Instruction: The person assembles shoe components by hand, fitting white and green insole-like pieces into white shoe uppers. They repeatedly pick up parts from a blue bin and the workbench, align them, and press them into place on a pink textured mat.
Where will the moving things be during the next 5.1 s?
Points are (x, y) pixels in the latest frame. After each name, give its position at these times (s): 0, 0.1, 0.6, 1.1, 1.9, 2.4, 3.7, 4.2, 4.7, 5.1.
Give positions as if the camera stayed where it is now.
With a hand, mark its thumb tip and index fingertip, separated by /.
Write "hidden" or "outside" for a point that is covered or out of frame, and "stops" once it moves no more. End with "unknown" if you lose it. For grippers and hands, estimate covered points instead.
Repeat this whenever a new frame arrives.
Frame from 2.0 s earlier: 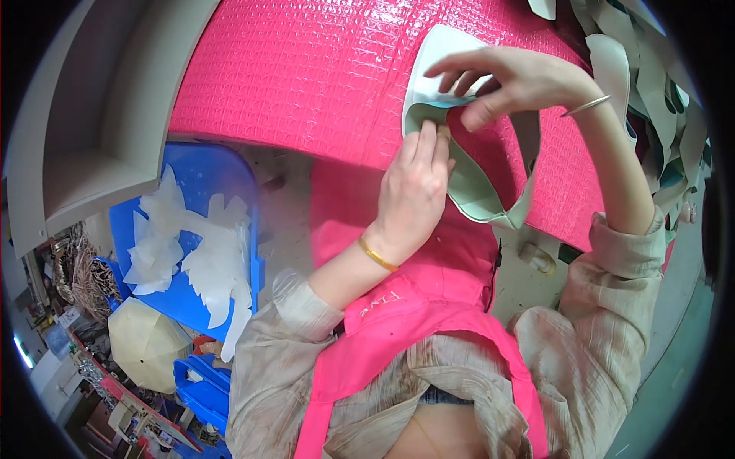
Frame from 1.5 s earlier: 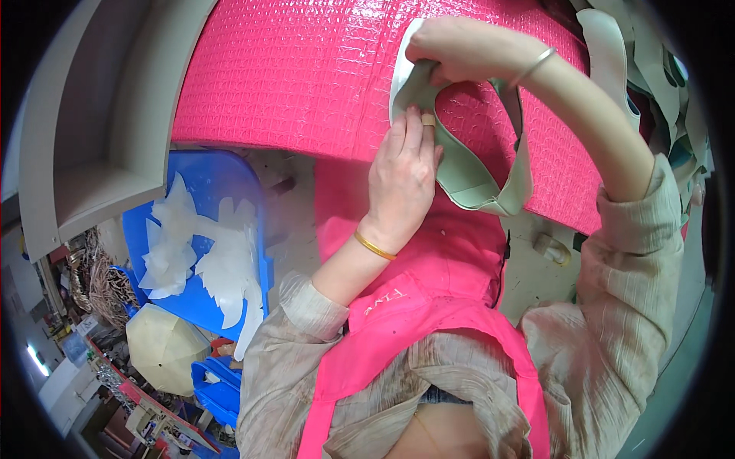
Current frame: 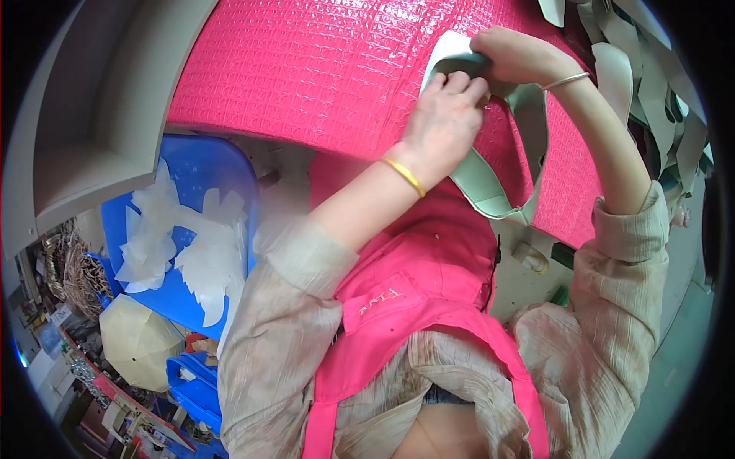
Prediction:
mint green shoe upper: (482, 132) (489, 130) (481, 126) (486, 159) (478, 165) (479, 146) (485, 136) (492, 153) (493, 150) (472, 153)
left hand: (473, 121)/(478, 99) (481, 120)/(486, 99) (483, 114)/(484, 94) (543, 57)/(541, 48) (527, 117)/(522, 105) (462, 169)/(468, 132) (492, 154)/(501, 122) (498, 148)/(509, 133) (486, 158)/(506, 137) (464, 138)/(475, 104)
right hand: (493, 74)/(481, 60) (502, 77)/(490, 63) (509, 92)/(506, 74) (530, 124)/(525, 116) (518, 178)/(512, 157) (493, 110)/(499, 95) (514, 112)/(520, 90) (532, 181)/(532, 138) (528, 217)/(505, 190) (499, 175)/(489, 129)

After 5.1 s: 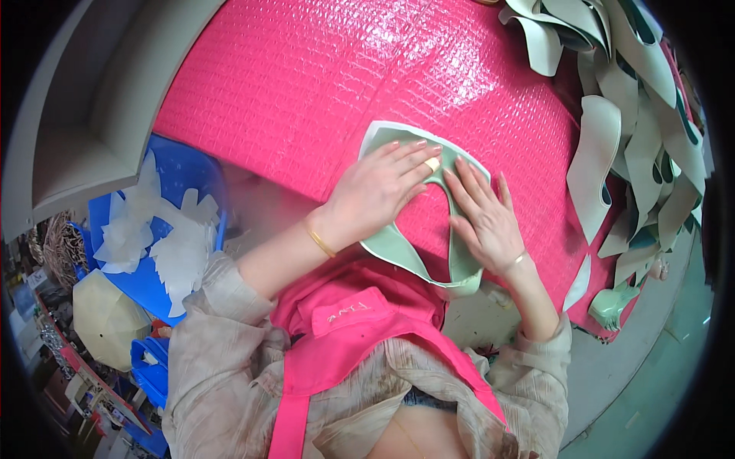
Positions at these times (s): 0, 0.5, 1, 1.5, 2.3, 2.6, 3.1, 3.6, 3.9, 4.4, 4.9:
mint green shoe upper: (427, 195) (433, 185) (456, 167) (472, 171) (545, 203) (535, 247) (657, 335) hidden hidden hidden hidden
left hand: (420, 180)/(436, 148) (401, 51)/(387, 22) (435, 98)/(438, 94) (489, 91)/(493, 104) (542, 239)/(524, 236) (461, 307)/(461, 291) (513, 275)/(524, 266) (477, 308)/(485, 294) (350, 280)/(355, 266) (190, 237)/(183, 242) (215, 243)/(215, 247)
right hand: (453, 219)/(450, 173) (415, 272)/(413, 227) (475, 210)/(486, 187) (450, 260)/(457, 271) (583, 218)/(570, 205) (585, 220)/(572, 209) (652, 319)/(651, 323) (623, 276)/(617, 286) (641, 243)/(650, 234) (436, 173)/(412, 150) (362, 242)/(335, 220)

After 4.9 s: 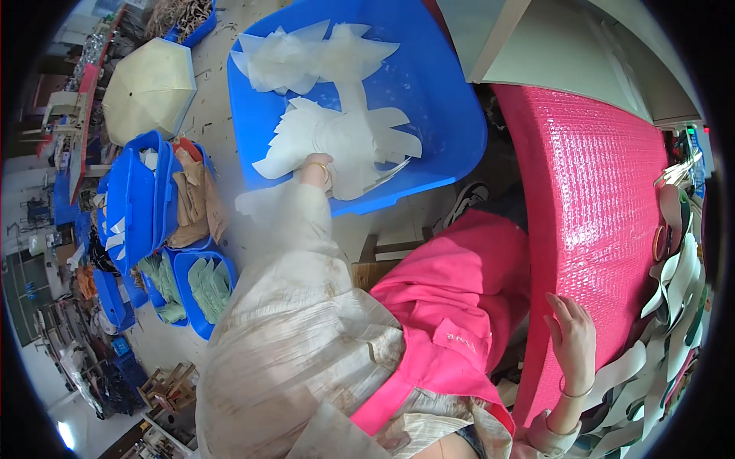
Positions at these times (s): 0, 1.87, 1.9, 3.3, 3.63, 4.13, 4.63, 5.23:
stack of white heel stiffeners: hidden (580, 249) (578, 245) (581, 223) (499, 182) (412, 187) (454, 138) (345, 137)
white heel stiffener: hidden hidden hidden hidden (628, 346) (502, 71) (512, 41) (512, 41)
left hand: (331, 160)/(322, 161) (578, 201)/(590, 183) (576, 196)/(588, 175) (573, 138)/(576, 143) (449, 113)/(451, 114) (355, 144)/(359, 140) (424, 96)/(423, 91) (271, 112)/(278, 108)
right hand: (553, 318)/(556, 295) (600, 203)/(611, 195) (593, 196)/(604, 189) (598, 246)/(607, 244) (678, 338)/(681, 324) outside (508, 71)/(504, 68) (681, 180)/(677, 168)

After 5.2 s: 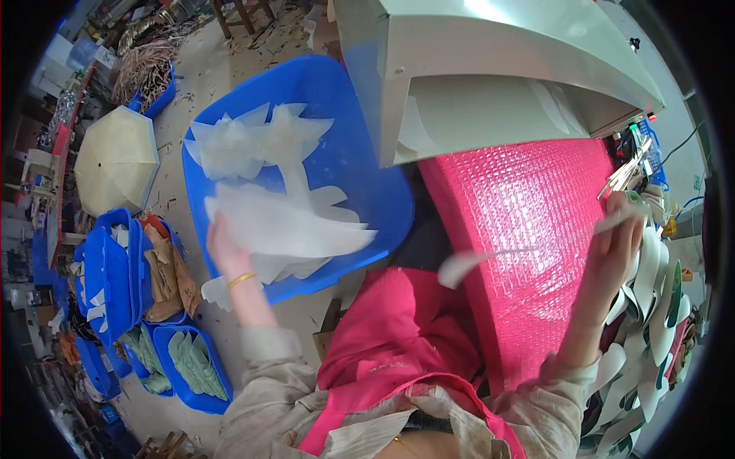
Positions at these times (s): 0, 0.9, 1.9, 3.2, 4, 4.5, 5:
stack of white heel stiffeners: (287, 227) (330, 234) (301, 247) (355, 265) (387, 246) (257, 259) (304, 257)
white heel stiffener: (534, 247) (451, 106) stops
white heel stiffener: hidden hidden (587, 240) (475, 105) (494, 104) stops
white heel stiffener: hidden hidden hidden hidden hidden (542, 153) (537, 136)
left hand: (221, 211)/(228, 205) (273, 229)/(297, 213) (218, 237)/(228, 230) (337, 232)/(342, 210) (353, 202)/(336, 173) (224, 219)/(224, 203) (284, 224)/(281, 201)
right hand: (616, 208)/(611, 196) (400, 218)/(401, 193) (648, 225)/(635, 214) (467, 126)/(473, 135) (427, 294)/(421, 286) (568, 101)/(563, 99) (500, 68)/(503, 63)

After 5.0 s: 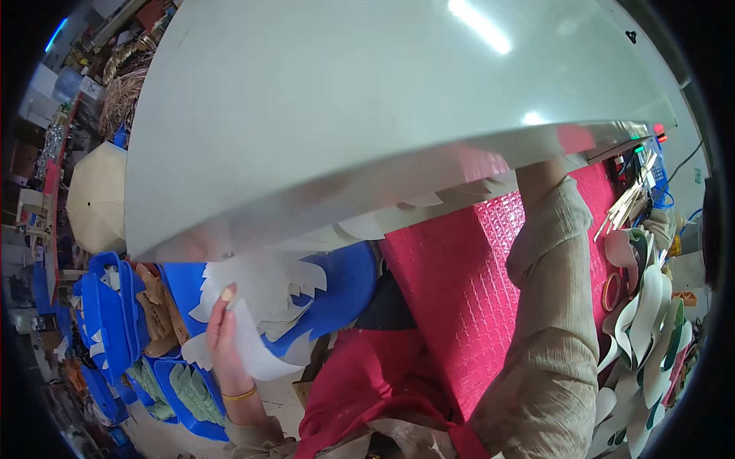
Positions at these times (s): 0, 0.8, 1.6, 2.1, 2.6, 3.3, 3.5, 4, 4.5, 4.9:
white heel stiffener: (516, 184) (499, 152) stops
white heel stiffener: hidden (539, 168) (517, 151) (520, 137) stops
white shoe upper with green lining: hidden hidden hidden hidden hidden hidden hidden hidden (607, 417) (530, 412)
white shoe upper with teal lining: hidden hidden hidden hidden (618, 359) (604, 354) (610, 346) stops
left hand: (231, 315)/(228, 289) (440, 266)/(448, 247) (428, 324)/(402, 339) (464, 358)/(450, 367) (524, 344)/(542, 319) (636, 356)/(650, 342) (636, 393)/(645, 391) (627, 406)/(632, 413) (656, 390)/(651, 394) (528, 389)/(562, 371)
right hand: (475, 89)/(479, 82) (543, 111)/(536, 99) (524, 135)/(518, 122) (604, 160)/(617, 152) (633, 281)/(635, 273) unknown

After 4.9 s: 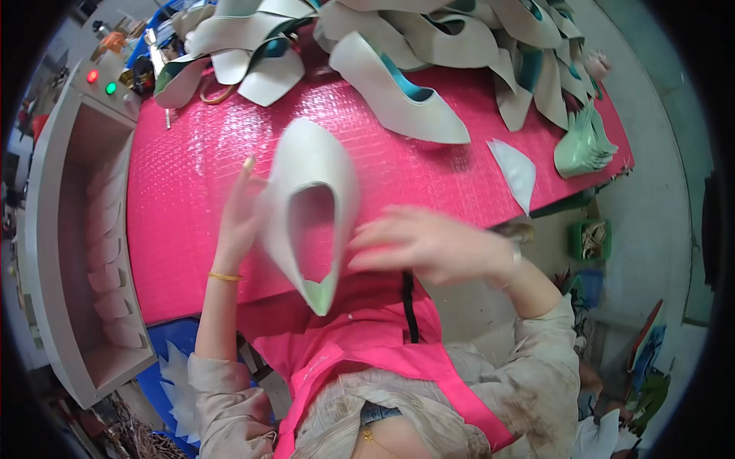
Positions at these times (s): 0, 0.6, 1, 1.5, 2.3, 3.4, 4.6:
white shoe upper with green lining: (310, 195) (296, 198) (296, 198) (296, 198) (296, 198) (296, 271) (297, 267)
stack of white triangular toe pieces: (514, 173) (508, 188) (517, 198) (511, 191) stops
single white triangular toe piece: hidden hidden hidden (607, 263) (385, 150) (280, 227) (272, 228)
left hand: (268, 207)/(254, 161) (497, 173)/(490, 154) (515, 164)/(512, 170) (496, 154)/(495, 141) (246, 146)/(247, 157) (257, 234)/(259, 240) (233, 279)/(227, 253)
right hand: (414, 252)/(378, 248) (515, 160)/(514, 155) (546, 183)/(546, 172) (630, 278)/(625, 263) (368, 159)/(350, 164) (300, 210)/(310, 221) (333, 248)/(311, 221)

